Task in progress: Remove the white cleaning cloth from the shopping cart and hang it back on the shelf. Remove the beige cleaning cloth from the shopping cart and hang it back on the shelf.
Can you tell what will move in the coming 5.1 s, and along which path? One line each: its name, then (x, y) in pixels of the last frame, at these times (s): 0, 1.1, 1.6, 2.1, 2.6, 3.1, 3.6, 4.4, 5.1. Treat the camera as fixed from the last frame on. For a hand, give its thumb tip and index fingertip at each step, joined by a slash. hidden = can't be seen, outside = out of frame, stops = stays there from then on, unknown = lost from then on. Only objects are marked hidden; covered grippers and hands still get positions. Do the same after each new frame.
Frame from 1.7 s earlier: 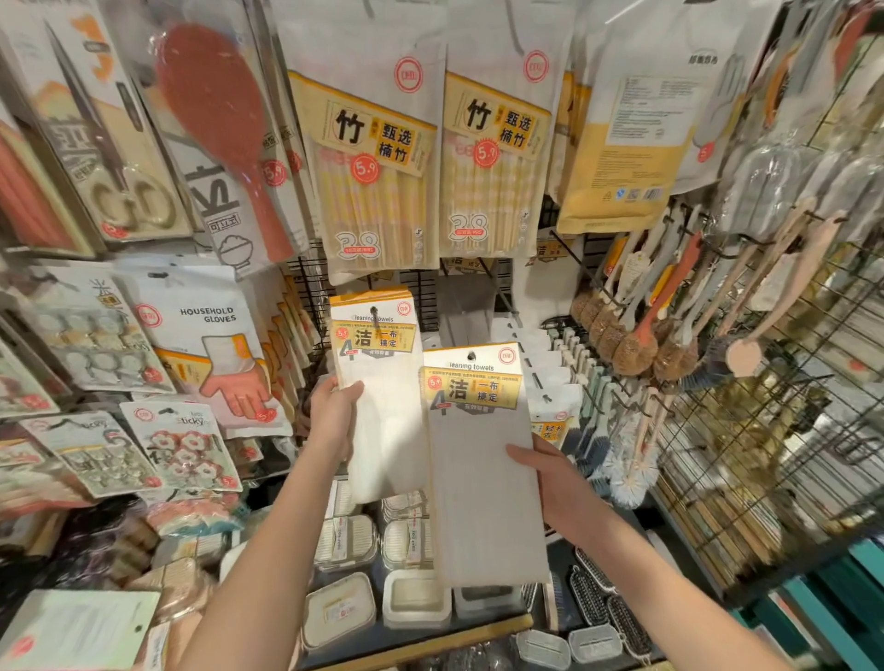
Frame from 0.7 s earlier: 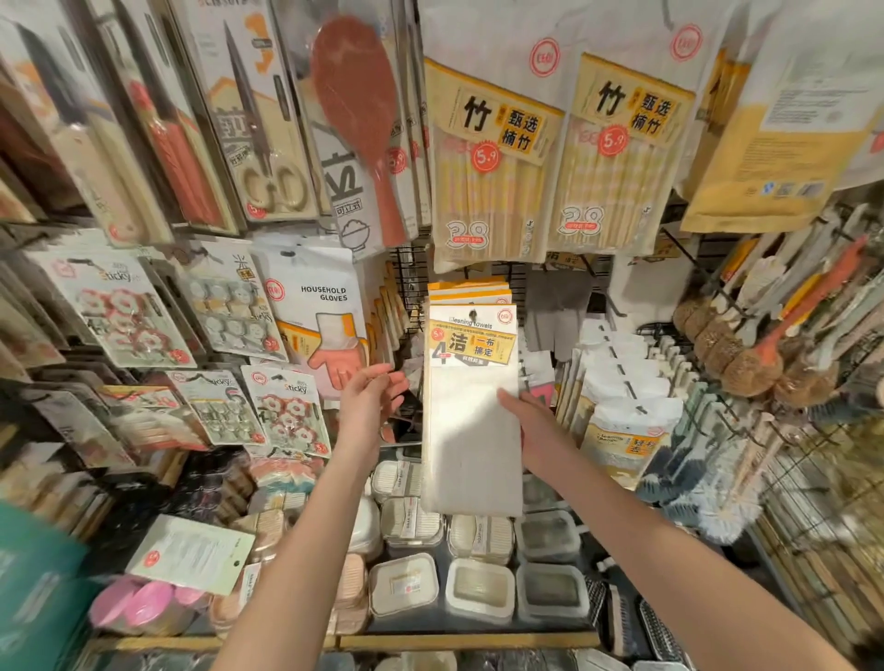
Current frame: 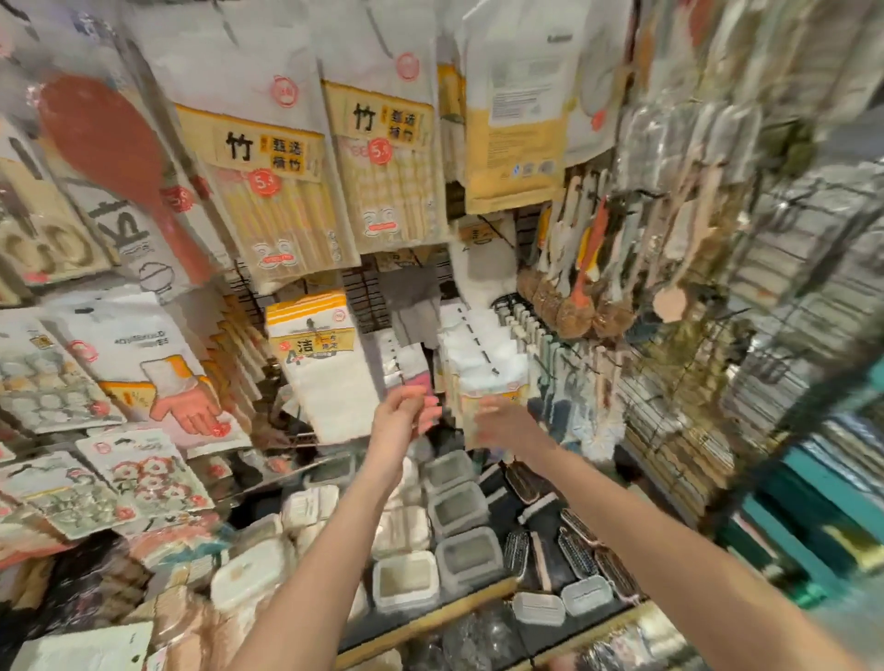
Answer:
white cleaning cloth pack: hidden outside outside outside outside outside outside outside (719, 597)
left hand: (419, 400)/(428, 394) outside outside outside outside outside outside outside (744, 646)/(725, 629)
right hand: (456, 414)/(465, 410) outside outside outside outside outside outside outside outside

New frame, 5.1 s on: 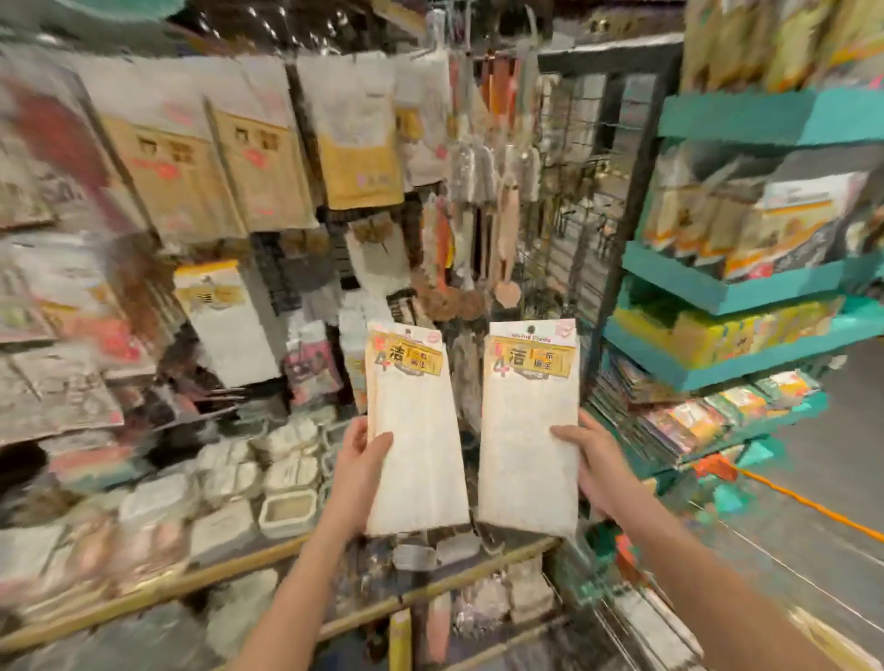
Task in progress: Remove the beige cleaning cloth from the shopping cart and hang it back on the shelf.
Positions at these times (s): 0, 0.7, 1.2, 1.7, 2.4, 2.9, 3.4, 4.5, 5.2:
white cleaning cloth pack: (414, 430) (223, 371) (227, 351) (233, 354) (210, 373) (229, 290) hidden hidden hidden
white cleaning cloth pack: (529, 426) (338, 387) (326, 366) (297, 359) (246, 357) (239, 354) (239, 357) (247, 326) (247, 326)
left hand: (396, 434)/(389, 427) (192, 385)/(191, 376) (200, 361)/(201, 359) (207, 358)/(211, 356) (216, 328)/(222, 339) (208, 328)/(219, 332) (167, 324)/(176, 327) (240, 326)/(249, 326) (605, 432)/(610, 439)
right hand: (550, 434)/(544, 410) (346, 380)/(342, 364) (328, 352)/(324, 347) (296, 344)/(295, 337) (244, 330)/(243, 328) (240, 326)/(238, 324) (236, 331)/(239, 333) (316, 325)/(321, 342) (722, 540)/(715, 541)

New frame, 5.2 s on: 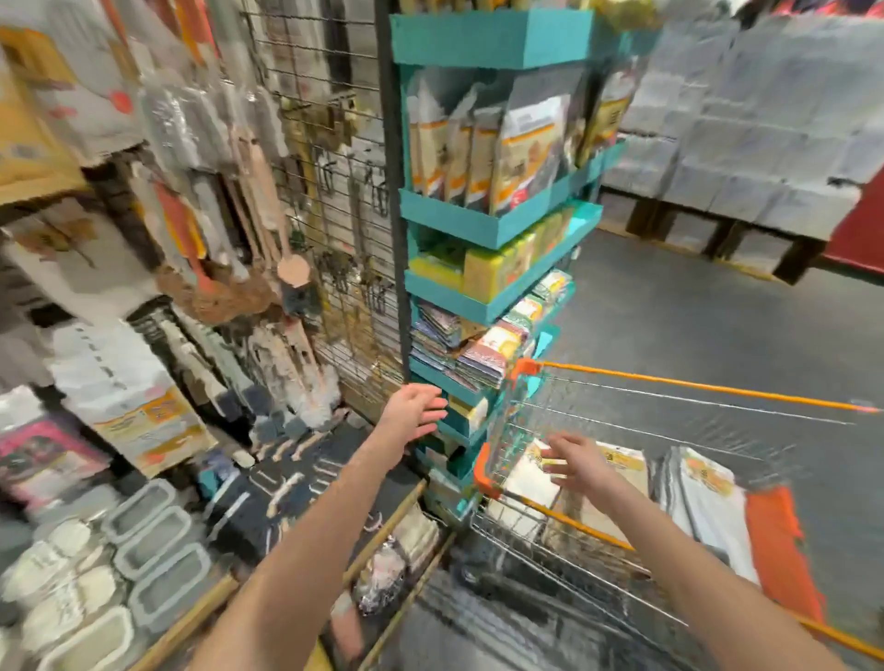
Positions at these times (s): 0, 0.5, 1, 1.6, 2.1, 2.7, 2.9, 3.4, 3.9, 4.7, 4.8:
white cleaning cloth pack: (526, 488) (526, 488) (526, 488) (531, 489) (544, 474) (560, 443) (576, 411) (459, 393) (99, 519) outside outside
beige cleaning cloth pack: (615, 487) (615, 487) (615, 487) (611, 497) (614, 494) (668, 462) (678, 436) (558, 382) (281, 430) (135, 435) (134, 429)
left hand: (433, 391)/(440, 395) (550, 415)/(553, 414) (544, 455)/(549, 459) (522, 487)/(508, 478) (542, 473)/(536, 467) (562, 432)/(534, 432) (571, 414)/(561, 405) (452, 418)/(440, 395) (72, 574)/(71, 538) outside outside
right hand: (546, 440)/(542, 442) (640, 457)/(637, 458) (646, 466)/(649, 477) (629, 459)/(639, 466) (632, 453)/(647, 461) (690, 435)/(694, 427) (708, 414)/(708, 408) (610, 349)/(603, 332) (271, 391)/(263, 377) (35, 390)/(51, 381) (38, 385)/(42, 380)

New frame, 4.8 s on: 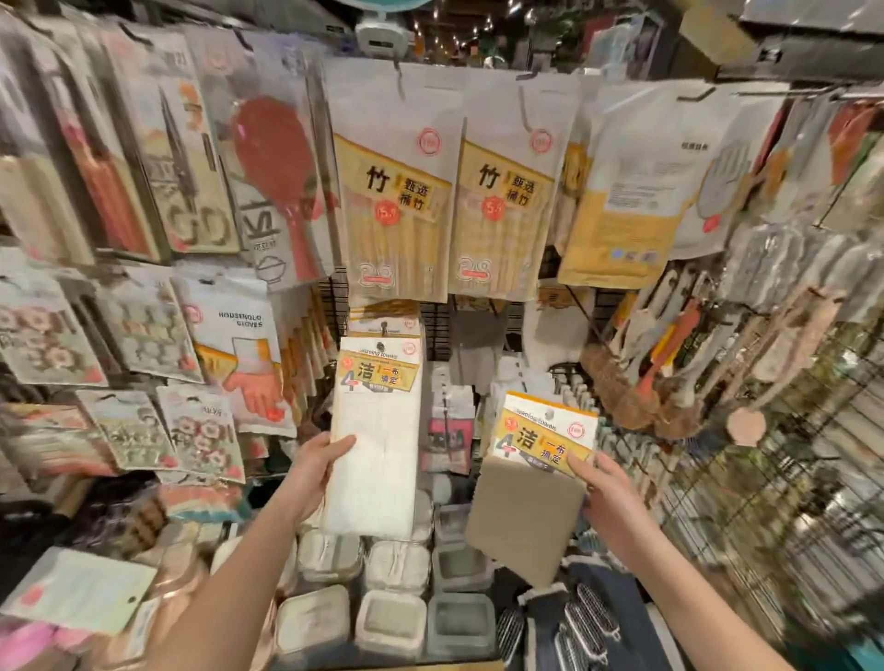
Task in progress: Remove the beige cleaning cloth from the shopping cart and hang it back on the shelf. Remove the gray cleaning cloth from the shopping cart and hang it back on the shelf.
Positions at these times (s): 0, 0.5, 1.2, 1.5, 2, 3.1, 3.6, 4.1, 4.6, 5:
white cleaning cloth pack: (374, 437) (386, 401) (383, 388) stops
beige cleaning cloth pack: (530, 486) (516, 434) (497, 420) (505, 421) (504, 418) (497, 387) stops
left hand: (358, 446)/(365, 443) (371, 411)/(368, 413) (388, 397)/(393, 393) (411, 391)/(417, 387) (431, 387)/(437, 386) (552, 438)/(560, 436) outside outside outside outside
right hand: (565, 456)/(556, 444) (544, 399)/(535, 392) (529, 386)/(520, 380) (532, 378)/(524, 376) (528, 371)/(530, 391) (638, 462)/(633, 455) outside outside outside outside

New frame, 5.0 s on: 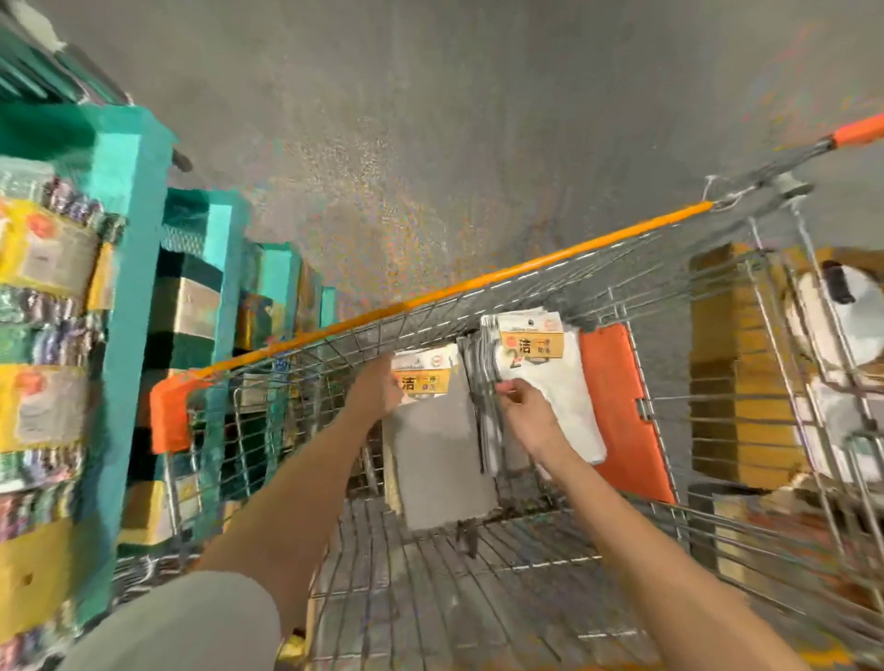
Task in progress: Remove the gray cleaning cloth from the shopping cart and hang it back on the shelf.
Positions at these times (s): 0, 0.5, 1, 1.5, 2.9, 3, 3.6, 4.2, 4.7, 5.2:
gray cleaning cloth pack: (437, 437) (432, 441) (390, 452) (379, 445) hidden hidden hidden hidden hidden hidden
gray cleaning cloth pack: hidden hidden (447, 418) (447, 433) outside outside outside outside outside outside
left hand: (400, 381)/(396, 365) (390, 400)/(384, 391) (329, 425)/(329, 415) (320, 418)/(321, 408) unknown
right hand: (498, 395)/(494, 390) (475, 383)/(469, 378) (435, 378)/(436, 342) (443, 392)/(440, 373) unknown

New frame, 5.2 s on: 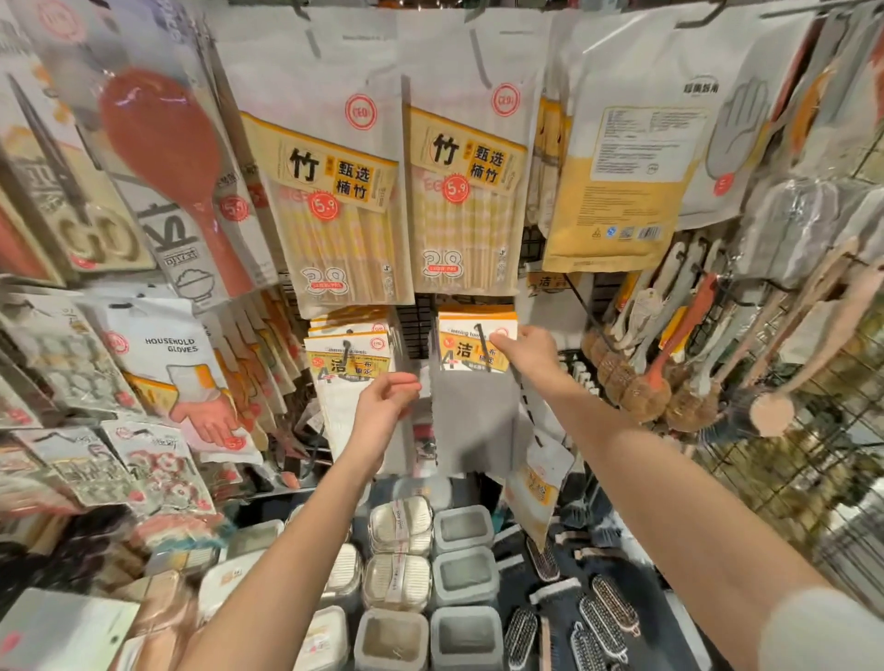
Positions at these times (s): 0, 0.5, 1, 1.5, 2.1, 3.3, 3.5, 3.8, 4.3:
left hand: (419, 391)/(419, 382) (437, 413)/(440, 402) (811, 593)/(835, 594) outside outside outside outside outside outside
right hand: (491, 332)/(504, 346) (520, 353)/(538, 369) outside unknown

